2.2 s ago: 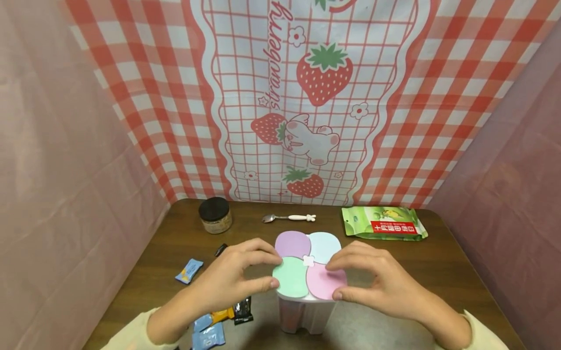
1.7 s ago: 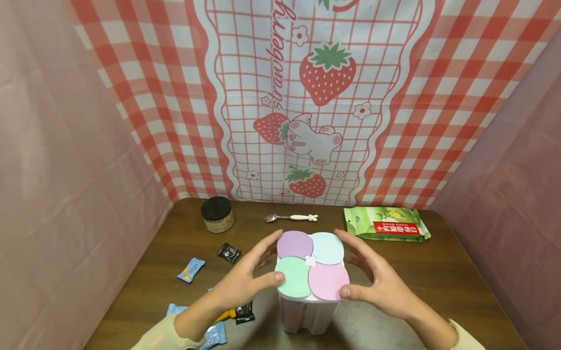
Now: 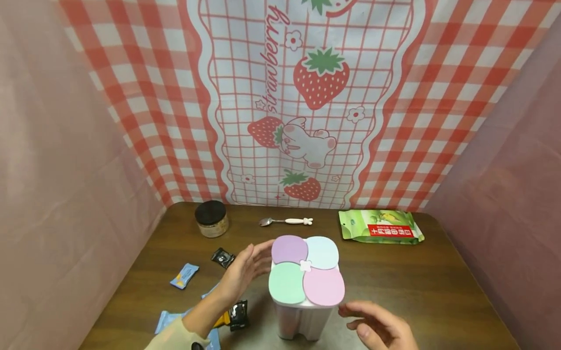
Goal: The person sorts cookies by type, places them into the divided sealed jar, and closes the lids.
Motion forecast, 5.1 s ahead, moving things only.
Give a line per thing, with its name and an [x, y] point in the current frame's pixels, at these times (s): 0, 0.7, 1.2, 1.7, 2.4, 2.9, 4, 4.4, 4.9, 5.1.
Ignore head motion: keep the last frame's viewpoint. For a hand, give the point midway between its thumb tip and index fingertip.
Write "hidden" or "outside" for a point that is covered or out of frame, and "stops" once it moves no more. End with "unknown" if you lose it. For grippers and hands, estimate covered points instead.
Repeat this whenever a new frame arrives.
clear divided jar with four pastel flip lids: [304, 286] [306, 284] [303, 274] [303, 266] [306, 265] stops
left hand: [265, 242] [264, 251] [254, 257] [255, 269] [255, 258] [264, 236] [258, 253] [261, 266] [269, 273] [270, 268]
right hand: [353, 313] [349, 325] [356, 287] [348, 260] [348, 262] [352, 296] [352, 274] [350, 254] [344, 250] [344, 248]

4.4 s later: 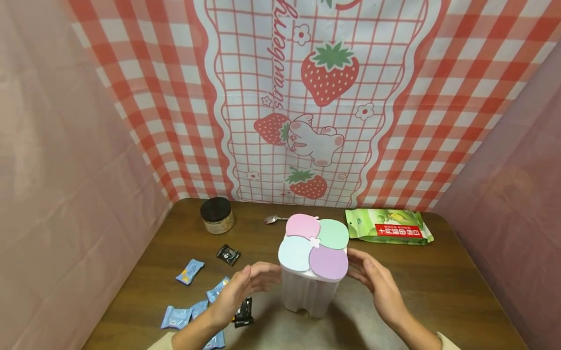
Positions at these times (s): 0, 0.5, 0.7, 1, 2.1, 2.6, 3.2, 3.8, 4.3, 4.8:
left hand: [266, 265] [274, 273] [275, 267] [276, 256] [291, 259] [291, 261] [293, 260] [294, 244] [297, 232] [299, 230]
right hand: [356, 255] [351, 251] [351, 249] [349, 244] [340, 243] stops

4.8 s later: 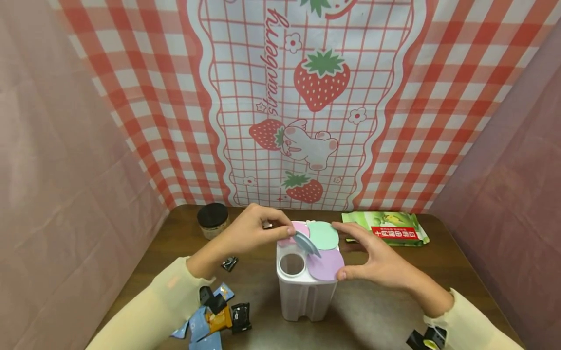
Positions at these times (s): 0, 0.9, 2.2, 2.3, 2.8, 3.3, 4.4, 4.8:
black cookie packet: [229, 263] [229, 263] [229, 263] [229, 263] [226, 265] [228, 264] [240, 241] [263, 246]
left hand: [293, 232] [293, 233] [230, 245] [227, 249] [226, 257] [225, 259] [235, 231] [255, 228]
right hand: [333, 247] [317, 257] [318, 252] stops

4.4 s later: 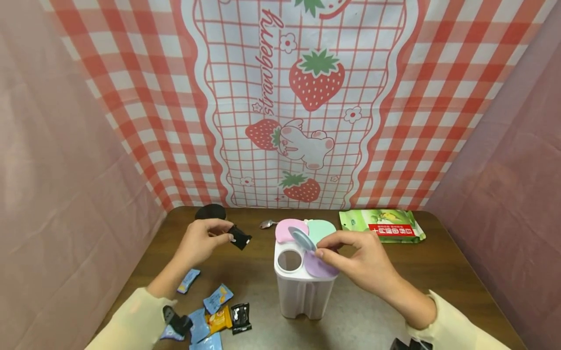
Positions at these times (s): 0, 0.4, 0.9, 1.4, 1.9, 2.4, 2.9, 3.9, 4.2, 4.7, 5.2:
black cookie packet: [238, 237] [261, 232] [285, 250] [291, 259] [291, 262] hidden hidden hidden hidden hidden hidden
left hand: [233, 231] [253, 227] [277, 244] [286, 254] [289, 258] [283, 257] [235, 252] [187, 270] stops

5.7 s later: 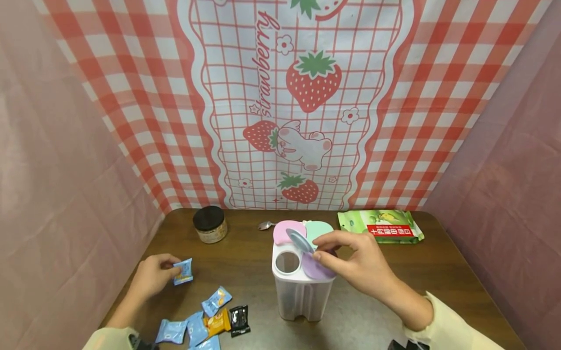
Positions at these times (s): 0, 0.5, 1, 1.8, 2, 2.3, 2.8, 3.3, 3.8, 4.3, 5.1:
light blue cookie packet: [182, 271] [204, 253] [227, 242] [271, 242] [279, 248] [284, 247] [287, 256] [288, 257] [287, 258] [290, 258] hidden
left hand: [182, 266] [199, 247] [223, 237] [263, 241] [270, 244] [277, 246] [279, 253] [277, 257] [277, 256] [285, 249] [289, 267]

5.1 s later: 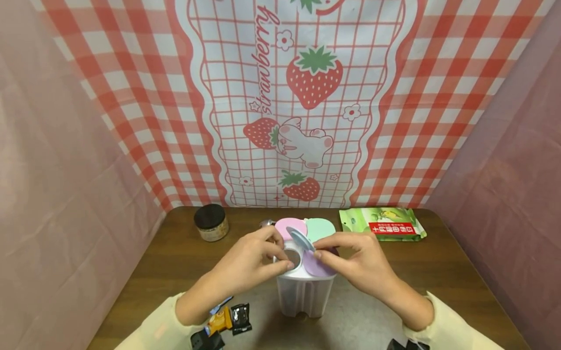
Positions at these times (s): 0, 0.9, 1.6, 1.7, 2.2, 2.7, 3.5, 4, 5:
light blue cookie packet: [221, 304] [221, 304] [221, 304] [218, 298] [218, 298] [217, 295] [214, 288] [228, 273] [270, 245]
left hand: [290, 266] [242, 260] [224, 287] [224, 289] [224, 292] [222, 288] [214, 279] [225, 263] [262, 235]

